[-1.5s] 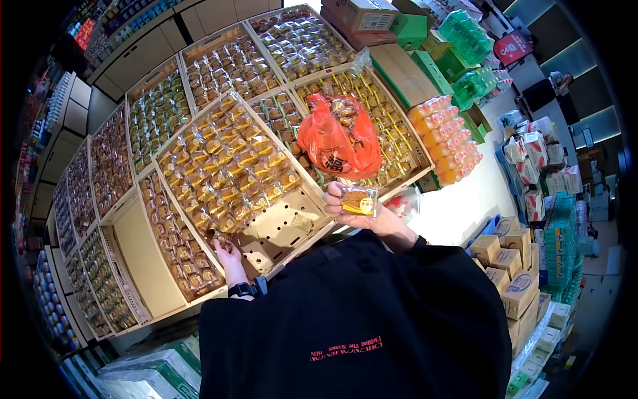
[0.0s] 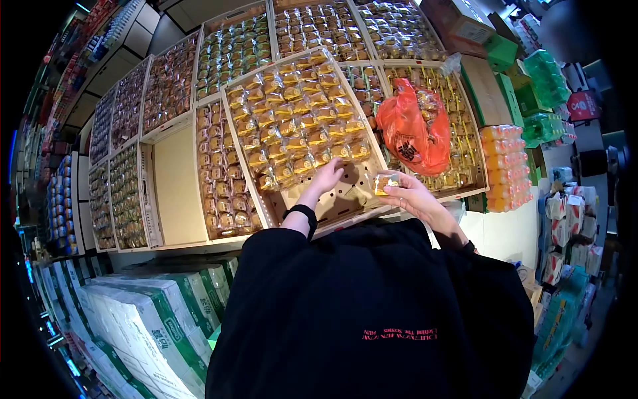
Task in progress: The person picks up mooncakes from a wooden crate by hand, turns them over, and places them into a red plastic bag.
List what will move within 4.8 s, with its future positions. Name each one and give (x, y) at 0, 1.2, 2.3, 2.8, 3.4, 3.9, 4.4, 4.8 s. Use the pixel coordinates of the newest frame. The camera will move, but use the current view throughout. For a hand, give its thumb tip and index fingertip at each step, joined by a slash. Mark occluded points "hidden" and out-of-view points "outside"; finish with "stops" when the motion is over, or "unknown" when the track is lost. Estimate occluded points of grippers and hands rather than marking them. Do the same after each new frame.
yellow wrapped mooncake: (386, 184) (266, 177) (264, 180) (264, 180) (264, 180) (264, 180) (264, 180) hidden
yellow wrapped mooncake: hidden hidden (414, 70) (422, 81) (432, 100) (368, 154) (296, 167) (288, 167)
yellow wrapped mooncake: hidden hidden hidden hidden (441, 123) (387, 160) (372, 184) (372, 174)
left hand: (342, 167)/(340, 156) (266, 184)/(260, 163) (361, 191)/(358, 182) (362, 191)/(361, 185) (362, 188)/(363, 171) (351, 171)/(353, 165) (304, 170)/(292, 158) (288, 174)/(284, 155)
right hand: (386, 183)/(380, 173) (394, 178)/(384, 180) (408, 72)/(418, 70) (419, 84)/(432, 85) (435, 119)/(446, 114) (373, 164)/(381, 146) (364, 169)/(356, 163) (380, 154)/(365, 160)

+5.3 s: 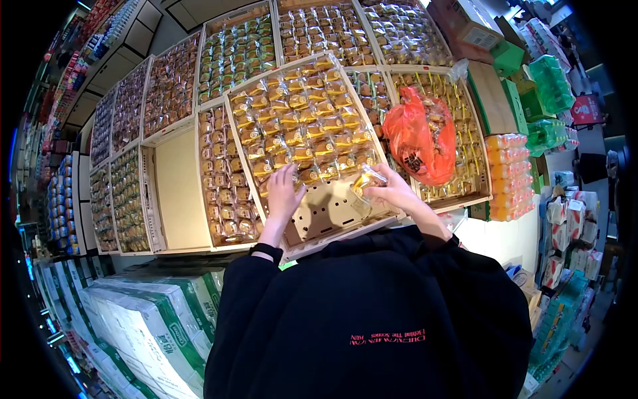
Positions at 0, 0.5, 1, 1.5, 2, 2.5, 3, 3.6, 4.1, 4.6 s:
yellow wrapped mooncake: (366, 182) (342, 190) (307, 174) (306, 175) (304, 176) (304, 176) (304, 176) hidden hidden hidden
yellow wrapped mooncake: hidden hidden hidden (434, 118) (443, 125) (354, 167) (351, 169) (350, 160) stops
yellow wrapped mooncake: hidden hidden hidden hidden hidden hidden hidden hidden (435, 125) (414, 142)
left hand: (303, 184)/(294, 162) (344, 200)/(347, 178) (311, 181)/(307, 159) (309, 182)/(304, 158) (321, 177)/(315, 158) (354, 163)/(352, 164) (322, 180)/(315, 168) (329, 196)/(333, 168) (330, 196)/(333, 167) (346, 174)/(347, 156)
right hand: (366, 188)/(366, 172) (346, 188)/(345, 174) (434, 150)/(433, 147) (436, 119)/(439, 112) (453, 135)/(452, 131) (386, 162)/(384, 151) (360, 169)/(359, 169) (412, 131)/(411, 133) (438, 125)/(439, 124) (425, 141)/(421, 144)

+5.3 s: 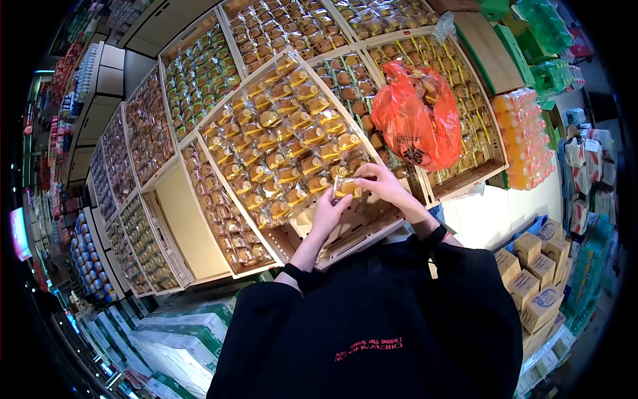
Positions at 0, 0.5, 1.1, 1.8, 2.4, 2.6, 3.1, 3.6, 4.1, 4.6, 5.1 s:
yellow wrapped mooncake: (346, 187) (337, 171) (340, 169) hidden hidden hidden hidden hidden hidden hidden hidden
yellow wrapped mooncake: hidden hidden (431, 119) (432, 145) (363, 156) (364, 160) (358, 159) stops
yellow wrapped mooncake: hidden hidden hidden hidden hidden hidden hidden (436, 94) (434, 88) (432, 121) (329, 209)
left hand: (350, 195)/(344, 184) (339, 200)/(348, 176) (347, 203)/(353, 172) (358, 191)/(356, 161) (356, 191)/(364, 164) (359, 181)/(374, 165) (362, 170)/(369, 153) (354, 143)/(336, 111) (355, 144)/(336, 113) (347, 154)/(329, 127) (344, 212)/(330, 194)
right hand: (356, 182)/(355, 178) (380, 136)/(379, 131) (427, 124)/(436, 120) (447, 135)/(442, 140) (364, 147)/(367, 142) (398, 145)/(398, 140) (440, 118)/(438, 114) (430, 100)/(432, 92) (437, 100)/(432, 93) (441, 131)/(438, 127) (350, 223)/(348, 221)

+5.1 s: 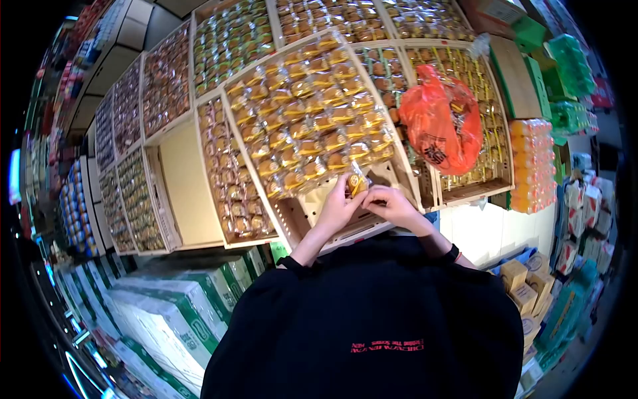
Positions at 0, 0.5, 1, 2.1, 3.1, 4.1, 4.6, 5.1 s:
yellow wrapped mooncake: (356, 184) (291, 204) hidden (291, 205) (299, 207) stops
yellow wrapped mooncake: hidden hidden hidden (473, 141) (350, 217) (314, 199) stops
yellow wrapped mooncake: hidden hidden hidden hidden hidden (452, 137) (451, 119) (455, 112)
left hand: (365, 192)/(352, 173) (304, 217)/(301, 204) (293, 191)/(268, 171) (305, 215)/(307, 207) (345, 224)/(348, 207) (321, 213)/(318, 202) (320, 216)/(317, 206) (329, 217)/(330, 209)
right hand: (369, 204)/(367, 202) (388, 202)/(386, 198) (434, 170)/(430, 169) (467, 137)/(473, 131) (359, 205)/(355, 190) (443, 141)/(458, 136) (444, 121)/(456, 111) (446, 109)/(452, 109)

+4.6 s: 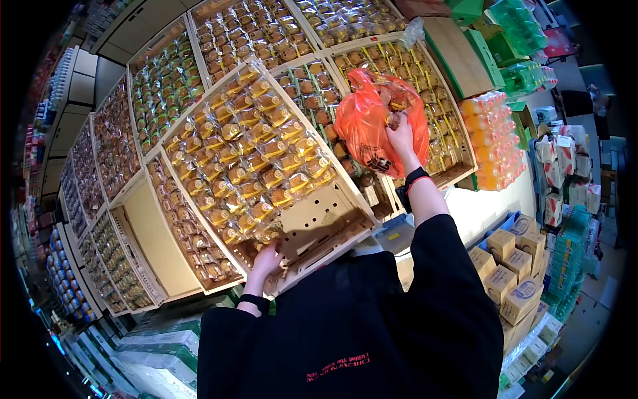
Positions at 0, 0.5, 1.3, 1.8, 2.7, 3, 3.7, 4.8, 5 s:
yellow wrapped mooncake: (393, 120) (394, 112) (286, 222) stops
yellow wrapped mooncake: hidden hidden hidden hidden (390, 150) (318, 220) (307, 208) stops
left hand: (281, 249)/(276, 240) (288, 250)/(288, 242) (292, 250)/(291, 242) (301, 239)/(299, 218) (294, 263)/(292, 254) (300, 260)/(298, 249) (308, 240)/(308, 216) (300, 236)/(300, 220) (297, 233)/(297, 216)
right hand: (385, 124)/(396, 109) (383, 112)/(391, 109) (285, 223)/(294, 209) (384, 134)/(384, 131) (404, 144)/(398, 145) (330, 211)/(326, 213) (309, 204)/(316, 203) (384, 109)/(387, 109) (399, 121)/(401, 123)

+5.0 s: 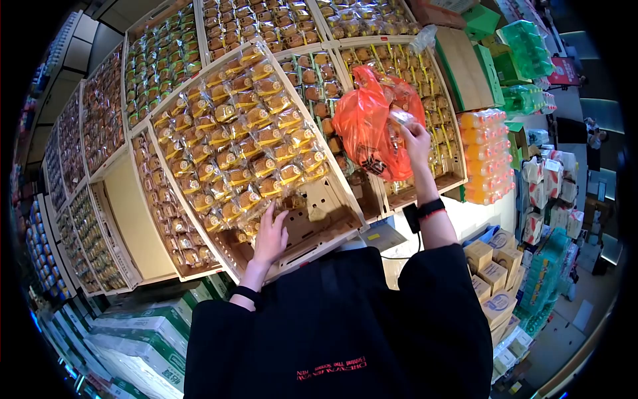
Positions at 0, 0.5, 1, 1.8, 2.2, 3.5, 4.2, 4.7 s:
yellow wrapped mooncake: (403, 119) (320, 212) (308, 223) (315, 199) hidden hidden hidden (304, 196)
yellow wrapped mooncake: hidden hidden hidden hidden hidden (326, 203) (324, 192) (323, 187)
left hand: (283, 227)/(285, 209) (317, 208)/(328, 205) (300, 212)/(320, 216) (311, 218)/(314, 208) (316, 211)/(326, 194) (300, 219)/(312, 199) (305, 225)/(312, 199) (272, 235)/(269, 228)
right hand: (401, 125)/(403, 127) (335, 225)/(335, 222) (321, 218)/(316, 204) (311, 195)/(321, 191) (361, 176)/(354, 172) (323, 202)/(324, 196) (324, 186)/(323, 200) (318, 201)/(320, 206)

